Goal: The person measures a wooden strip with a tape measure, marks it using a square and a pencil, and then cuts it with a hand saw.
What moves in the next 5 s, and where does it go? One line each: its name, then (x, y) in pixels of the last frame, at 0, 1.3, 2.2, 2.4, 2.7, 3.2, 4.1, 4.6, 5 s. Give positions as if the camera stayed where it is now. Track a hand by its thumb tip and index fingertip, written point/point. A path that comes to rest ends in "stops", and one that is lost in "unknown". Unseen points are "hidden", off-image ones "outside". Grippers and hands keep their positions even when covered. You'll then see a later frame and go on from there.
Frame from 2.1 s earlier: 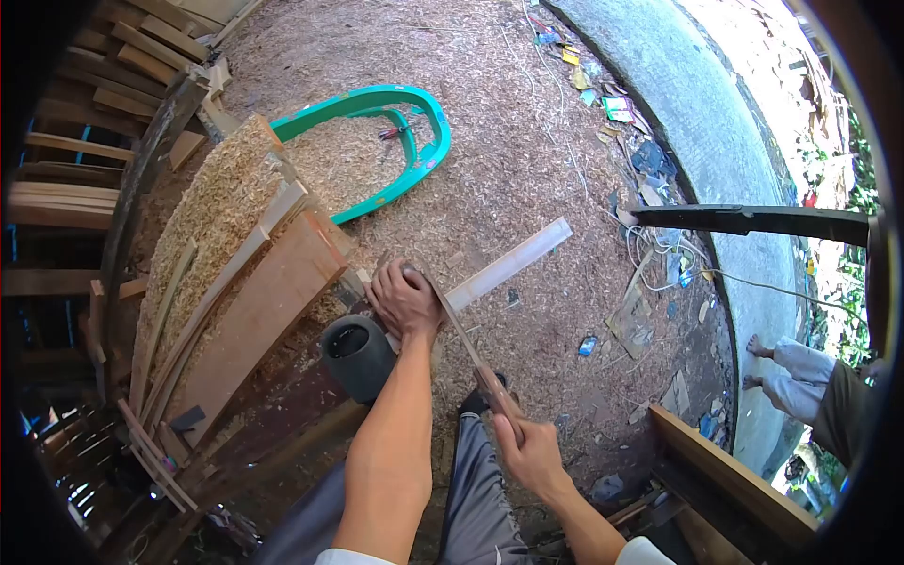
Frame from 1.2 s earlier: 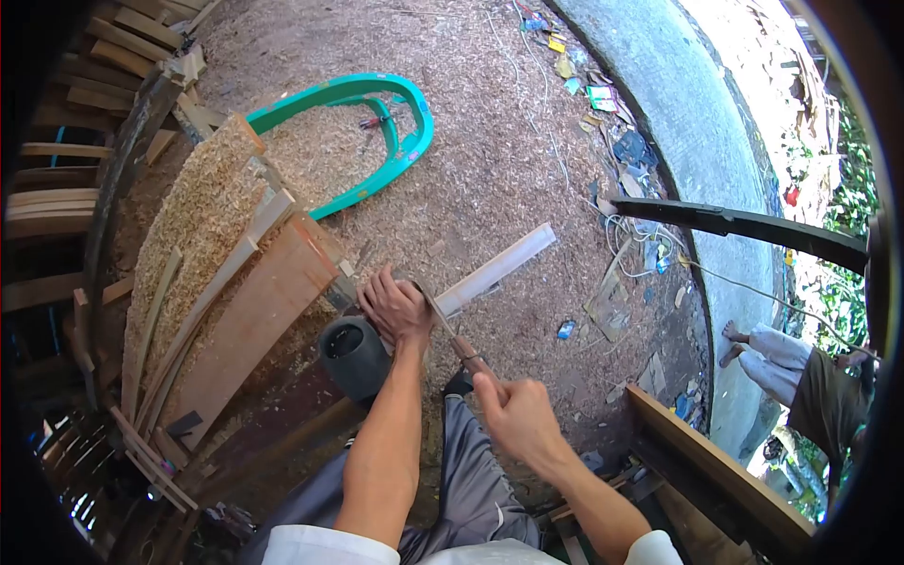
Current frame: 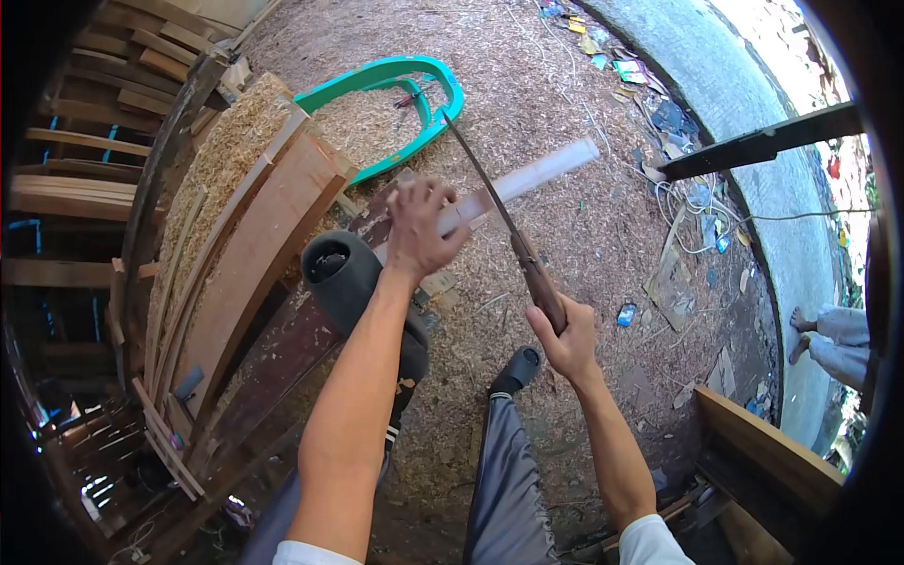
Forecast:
hand saw with wooden handle: (511, 229) (478, 243) (467, 228) (476, 237) (482, 240) (500, 278) (610, 229) (577, 189) (574, 219)
pale wooden strip: (487, 199) (484, 187) (478, 180) (489, 200) (488, 198) (488, 192) (486, 217) (399, 92) (413, 208)
left hand: (457, 220)/(450, 199) (407, 180)/(399, 173) (410, 178)/(398, 174) (412, 177)/(398, 172) (413, 179)/(398, 173) (411, 176)/(399, 173) (481, 213)/(464, 201) (411, 118)/(402, 112) (437, 204)/(423, 197)
right hand: (530, 309)/(543, 321) (505, 303)/(513, 319) (494, 285)/(504, 302) (499, 301)/(506, 322) (505, 301)/(505, 324) (527, 347)/(532, 355) (600, 319)/(594, 341) (547, 260)/(551, 280) (563, 184)/(550, 198)

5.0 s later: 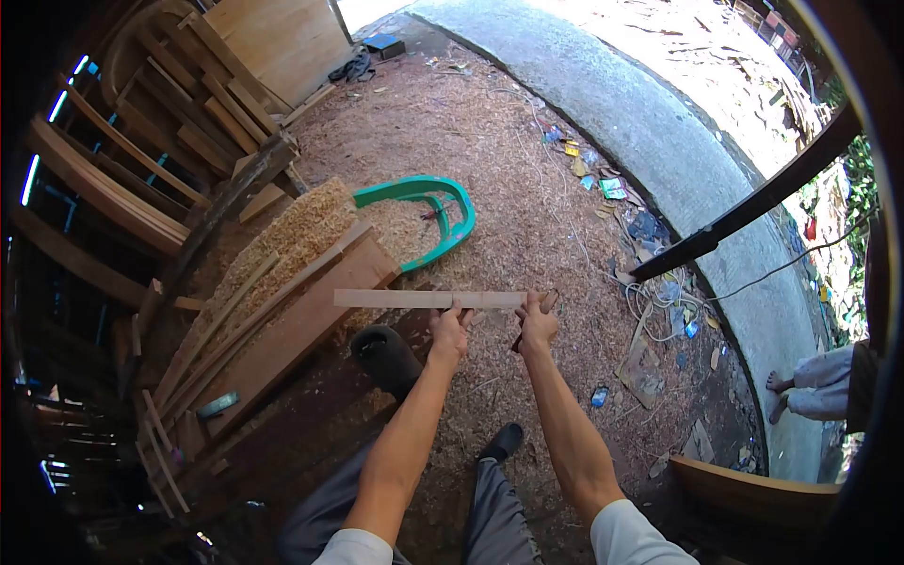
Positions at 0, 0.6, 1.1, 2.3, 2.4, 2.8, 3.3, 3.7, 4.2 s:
hand saw with wooden handle: (538, 311) (477, 242) (477, 251) (473, 312) (466, 302) (463, 299) (474, 311) (473, 308) (478, 313)
pale wooden strip: (441, 299) (446, 304) (456, 299) (485, 300) stops
left hand: (456, 298)/(447, 293) (438, 304)/(445, 303) (446, 311)/(434, 298) (434, 285)/(425, 281) stops
right hand: (532, 290)/(525, 298) (508, 295)/(515, 291) (491, 293)/(499, 295) (485, 343)/(495, 355) (478, 342)/(485, 341) (466, 324)/(474, 335) (483, 342)/(490, 354) stops

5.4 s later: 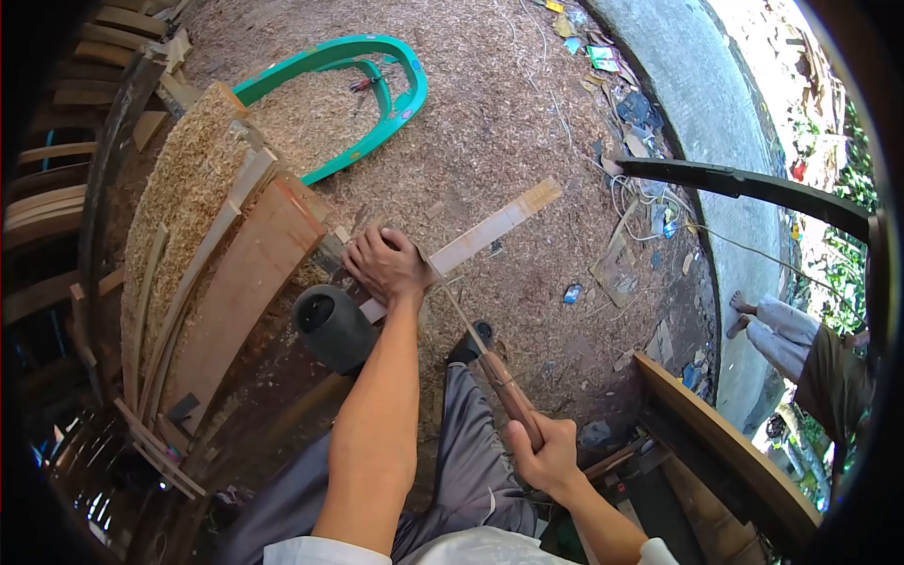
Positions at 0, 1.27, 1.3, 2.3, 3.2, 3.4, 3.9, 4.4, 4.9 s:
hand saw with wooden handle: (480, 347) (469, 330) (462, 320) (450, 301) (445, 302) (472, 333) (440, 283) (442, 288) (430, 271)
right hand: (505, 418)/(501, 400) (487, 389)/(487, 390) (483, 383)/(484, 385) (467, 358)/(468, 354) (461, 356)/(467, 357) (497, 410)/(500, 412) (468, 344)/(474, 350) (456, 345)/(464, 352) (467, 341)/(478, 333)

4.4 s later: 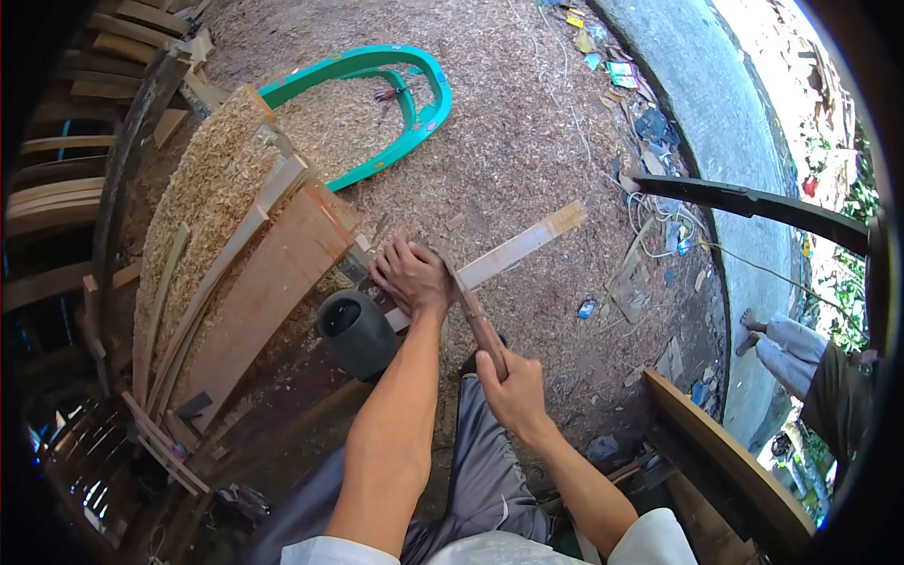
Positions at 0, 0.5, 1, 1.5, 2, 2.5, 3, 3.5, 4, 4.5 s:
hand saw with wooden handle: (470, 302) (455, 284) (499, 363) (483, 344) (487, 340) (480, 321) (463, 287) (469, 302) (460, 279) (461, 303)
pale wooden strip: (486, 266) (483, 259) (480, 254) (482, 258) (480, 257) (484, 260) (484, 259) (481, 257) (477, 252) (449, 283)
left hand: (409, 243)/(402, 236) (412, 244)/(406, 241) (407, 245)/(405, 238) (407, 243)/(406, 239) (407, 244)/(405, 237) (407, 246)/(404, 237) (408, 246)/(406, 236) (408, 245)/(402, 240) (408, 241)/(407, 234) (433, 293)/(431, 279)
right hand: (483, 357)/(488, 364) (488, 353)/(499, 346) (505, 426)/(521, 428) (499, 421)/(521, 427) (507, 402)/(511, 392) (489, 374)/(503, 386) (485, 353)/(494, 359) (474, 348)/(482, 347) (486, 340)/(494, 323) (489, 347)/(496, 340)

